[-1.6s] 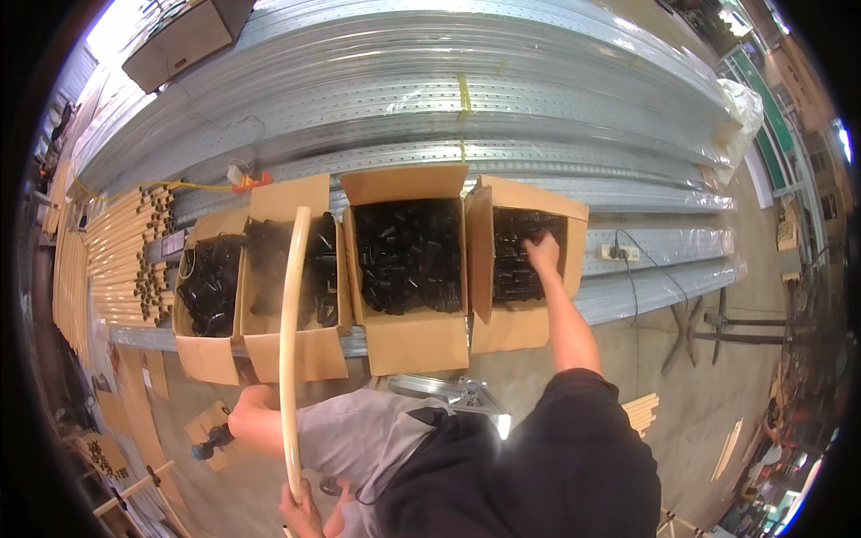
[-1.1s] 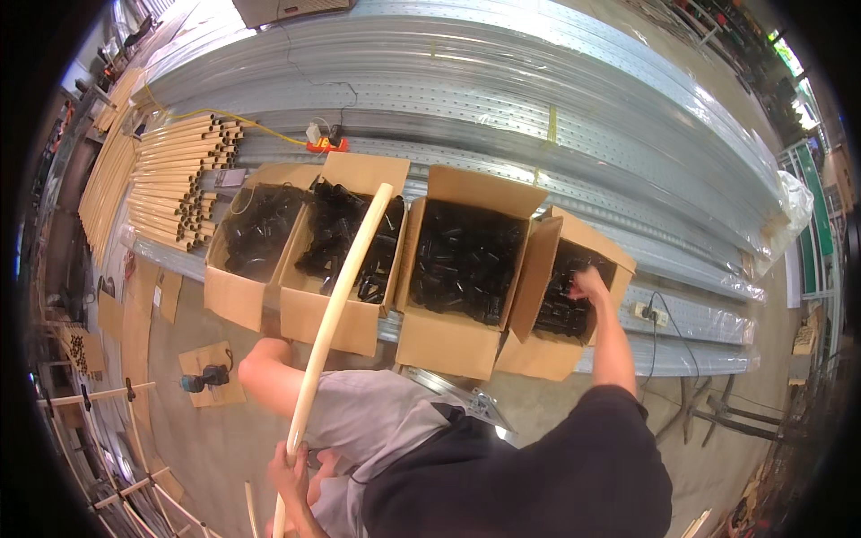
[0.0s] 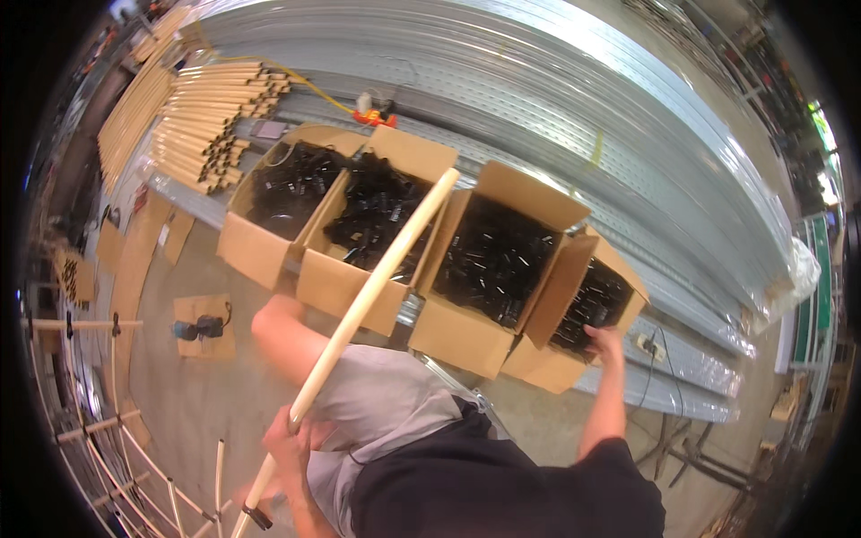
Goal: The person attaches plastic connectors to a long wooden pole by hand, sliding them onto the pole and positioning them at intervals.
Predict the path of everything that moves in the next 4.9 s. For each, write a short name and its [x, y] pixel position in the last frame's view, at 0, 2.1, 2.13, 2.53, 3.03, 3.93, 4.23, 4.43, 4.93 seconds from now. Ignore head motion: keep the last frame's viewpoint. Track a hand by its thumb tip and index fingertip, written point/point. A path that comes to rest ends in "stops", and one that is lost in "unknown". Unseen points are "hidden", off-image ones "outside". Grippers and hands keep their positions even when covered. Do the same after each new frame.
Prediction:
long beige pole: [336, 344] [314, 381] [306, 390] [253, 457] [237, 454] [319, 339] [319, 343] [313, 339] [264, 341]
long black cross connector: [592, 342] [437, 174] [440, 173] [362, 290] [266, 410] [248, 461] [251, 463] [240, 457] [242, 472]
black two-piece clamp connector: hidden hidden hidden hidden hidden hidden hidden [514, 253] [446, 291]
left hand: [308, 413]/[297, 411] [329, 404]/[311, 395] [330, 404]/[312, 395] [330, 386]/[314, 381] [295, 420]/[268, 397] [241, 451]/[232, 454] [240, 446]/[216, 442] [271, 409]/[248, 396] [438, 316]/[426, 275]
right hand: [586, 325]/[588, 328] [463, 183]/[472, 169] [464, 186]/[473, 170] [397, 267]/[399, 237] [302, 395]/[294, 359] [522, 266]/[525, 260] [505, 259]/[503, 251] [514, 261]/[512, 251] [457, 285]/[441, 284]

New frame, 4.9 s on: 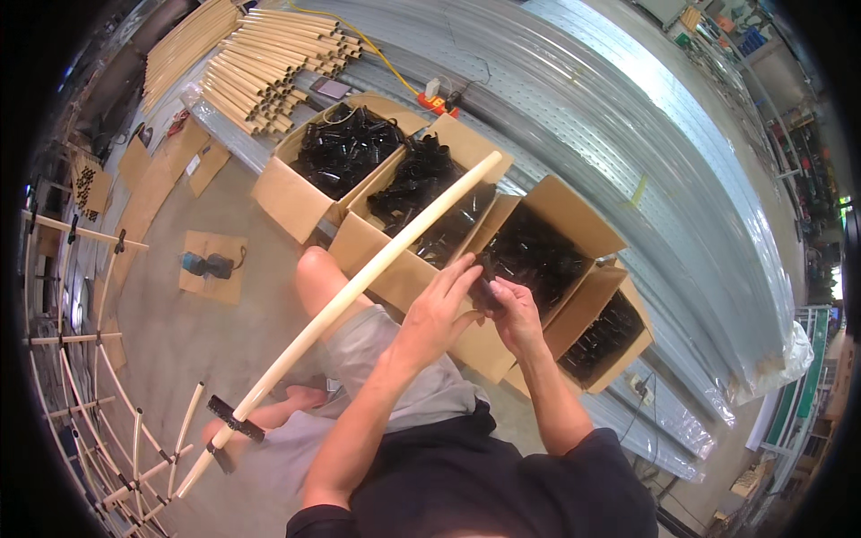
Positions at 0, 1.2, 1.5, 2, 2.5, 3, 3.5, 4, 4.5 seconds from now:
long beige pole: [334, 308] [334, 308] [334, 308] [334, 308] [334, 308] [334, 308] [334, 308] [250, 404] [323, 321]
long black cross connector: [235, 420] [235, 420] [235, 420] [235, 420] [235, 420] [235, 420] [235, 420] [219, 453] [234, 439]
black two-piece clamp connector: [484, 285] [465, 156] [474, 147] [494, 112] [495, 108] [496, 123] [499, 125] [515, 121] [494, 122]
left hand: [472, 307]/[473, 265] [461, 169]/[467, 148] [463, 169]/[473, 138] [477, 125]/[485, 96] [496, 91]/[495, 96] [503, 105]/[496, 118] [464, 129]/[451, 129] [303, 369]/[278, 350] [292, 390]/[278, 374]
right hand: [496, 282]/[479, 278] [466, 183]/[460, 165] [477, 168]/[473, 145] [494, 122]/[492, 106] [492, 116]/[495, 103] [491, 131]/[493, 120] [488, 135]/[495, 125] [512, 125]/[513, 125] [490, 133]/[496, 126]

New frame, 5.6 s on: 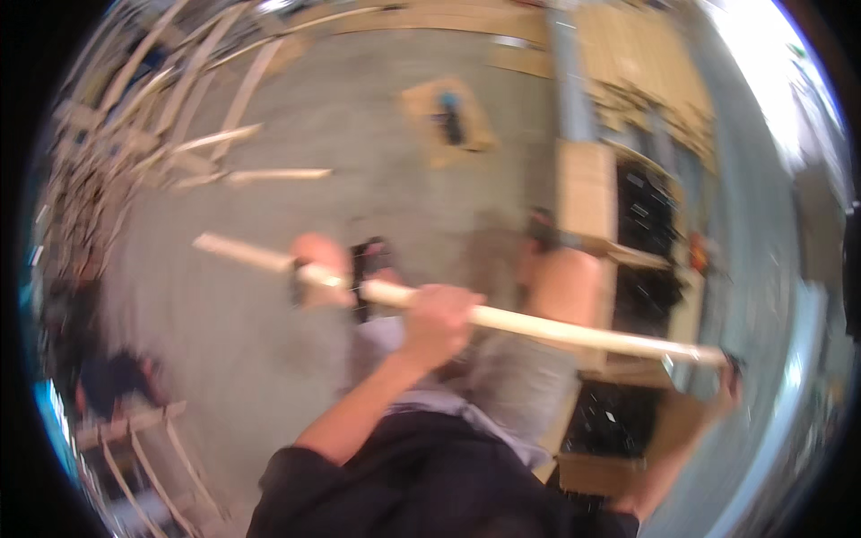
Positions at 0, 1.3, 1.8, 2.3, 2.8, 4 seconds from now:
black two-piece clamp connector: [733, 366] [698, 389] [677, 379] [681, 365] [720, 365] [735, 342]
left hand: [462, 319]/[467, 301] [653, 399]/[669, 366] [648, 390]/[657, 365] [666, 352]/[685, 336] [712, 359]/[710, 345] [739, 332]/[725, 332]
right hand: [727, 360]/[731, 357] [699, 387]/[711, 372] [672, 381]/[673, 358] [690, 363]/[677, 353] [723, 364]/[720, 358] [734, 343]/[742, 343]

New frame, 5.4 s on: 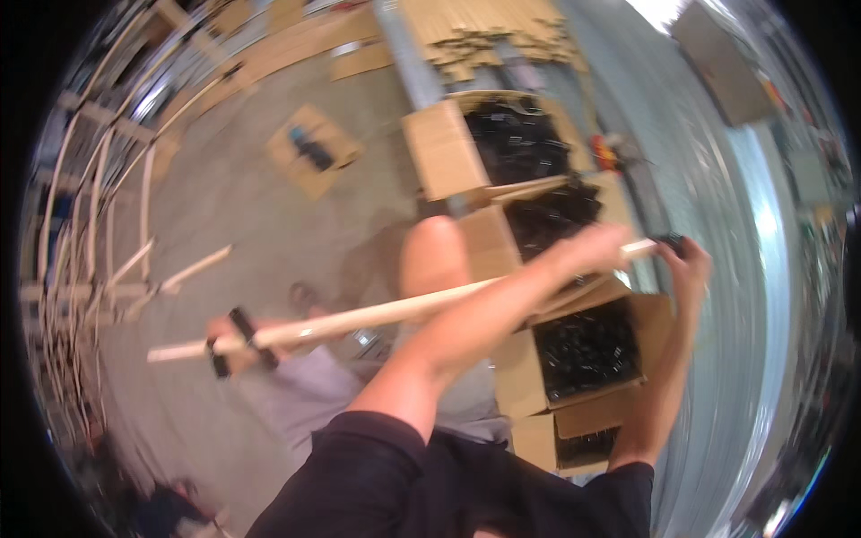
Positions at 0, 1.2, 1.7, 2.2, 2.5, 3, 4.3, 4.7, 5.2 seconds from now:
long beige pole: [410, 308] [418, 246] [409, 248] [406, 247] [406, 248] [415, 230] [417, 248] stops
long black cross connector: [253, 338] [286, 304] [273, 325] [266, 320] [276, 312] [293, 293] [285, 303] stops
black two-piece clamp connector: [669, 245] [541, 201] [507, 200] [503, 202] [518, 208] [370, 246] [356, 269] stops
left hand: [624, 268]/[624, 245] [334, 317]/[326, 308] [323, 324]/[318, 318] [324, 320]/[319, 315] [327, 318]/[323, 309] [336, 301]/[336, 289] [366, 294]/[371, 270] [364, 295]/[367, 282] [358, 291]/[367, 269]
right hand: [664, 246]/[668, 241] [529, 209]/[547, 206] [495, 212]/[522, 203] [492, 212]/[516, 203] [500, 218]/[526, 210] [371, 258]/[398, 250] [352, 270]/[348, 250] [351, 271]/[342, 259] [353, 260]/[354, 238]

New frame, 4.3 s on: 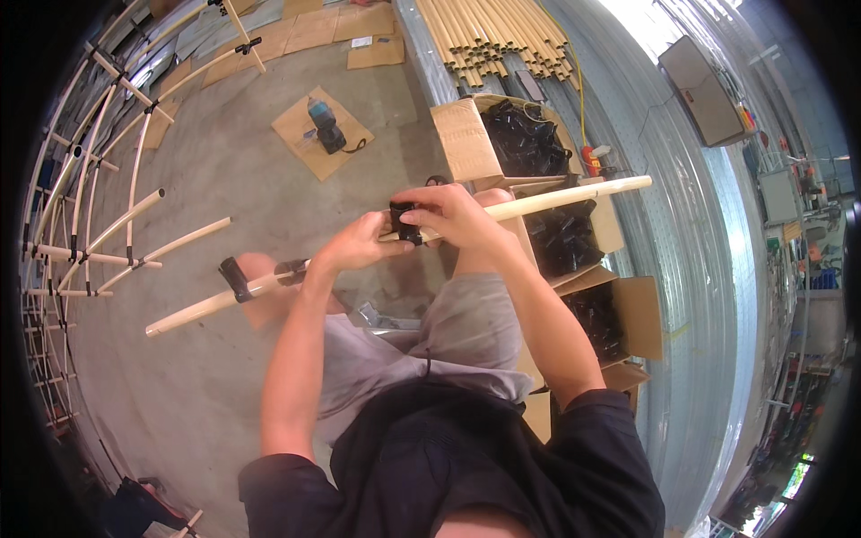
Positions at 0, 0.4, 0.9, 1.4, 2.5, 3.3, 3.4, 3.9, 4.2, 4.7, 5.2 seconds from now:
long beige pole: [410, 238] [412, 231] [409, 237] [397, 240] [380, 238] [382, 241] [384, 240] [380, 244] [385, 242] [389, 237] [416, 224]
long black cross connector: [293, 270] [289, 271] [289, 270] [293, 270] [317, 260] [318, 258] [317, 258] [312, 261] [311, 263] [299, 264] [289, 266]
black two-piece clamp connector: [405, 222] [403, 221] [403, 221] [407, 221] [416, 208] [413, 205] [415, 205] [417, 211] [416, 213] [402, 213] [391, 206]
left hand: [410, 247]/[414, 227] [409, 248]/[408, 238] [406, 243]/[411, 226] [410, 208]/[410, 225] [422, 198]/[405, 227] [424, 196]/[406, 226] [424, 196]/[408, 228] [420, 197]/[400, 234] [421, 197]/[404, 233] [409, 201]/[398, 229] [395, 199]/[400, 212]
right hand: [407, 219]/[400, 203] [408, 219]/[397, 209] [406, 212]/[407, 193] [424, 221]/[431, 215] [420, 245]/[431, 221] [420, 243]/[433, 220] [423, 239]/[434, 221] [415, 242]/[432, 219] [421, 238]/[431, 216] [414, 237]/[417, 230] [393, 244]/[401, 238]

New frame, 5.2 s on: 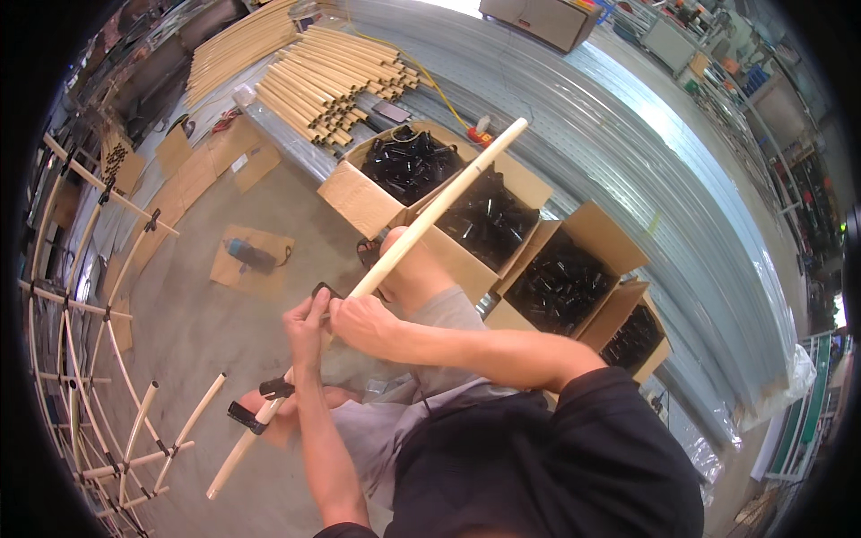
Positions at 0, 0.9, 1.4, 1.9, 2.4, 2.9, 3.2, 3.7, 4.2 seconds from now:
long beige pole: [352, 299] [354, 268] [322, 280] [330, 342] [365, 336] [391, 324] [395, 325] [391, 331] [379, 342]
long black cross connector: [277, 389] [265, 401] [256, 418] [248, 434] [240, 451] [268, 424] [270, 423] [270, 418] [271, 415]
black two-piece clamp connector: [324, 297] [302, 314] [263, 358] [267, 398] [295, 389] [309, 379] [315, 384] [323, 383] [335, 384]
long black cross connector: hidden hidden hidden [613, 367] [654, 339] [575, 198] [564, 196] stops
left hand: [322, 291]/[333, 298] [312, 309]/[311, 319] [284, 351]/[278, 363] [295, 399]/[280, 391] [326, 389]/[313, 383] [337, 381]/[326, 374] [340, 380]/[325, 374] [346, 380]/[329, 374] [355, 375]/[334, 364]
right hand: [346, 325]/[350, 316] [409, 301]/[402, 317] [617, 354]/[613, 358] [623, 359]/[619, 362] [649, 340]/[663, 339] [573, 194]/[581, 202] [561, 194]/[570, 199] [552, 198]/[561, 193] [552, 199]/[560, 192]

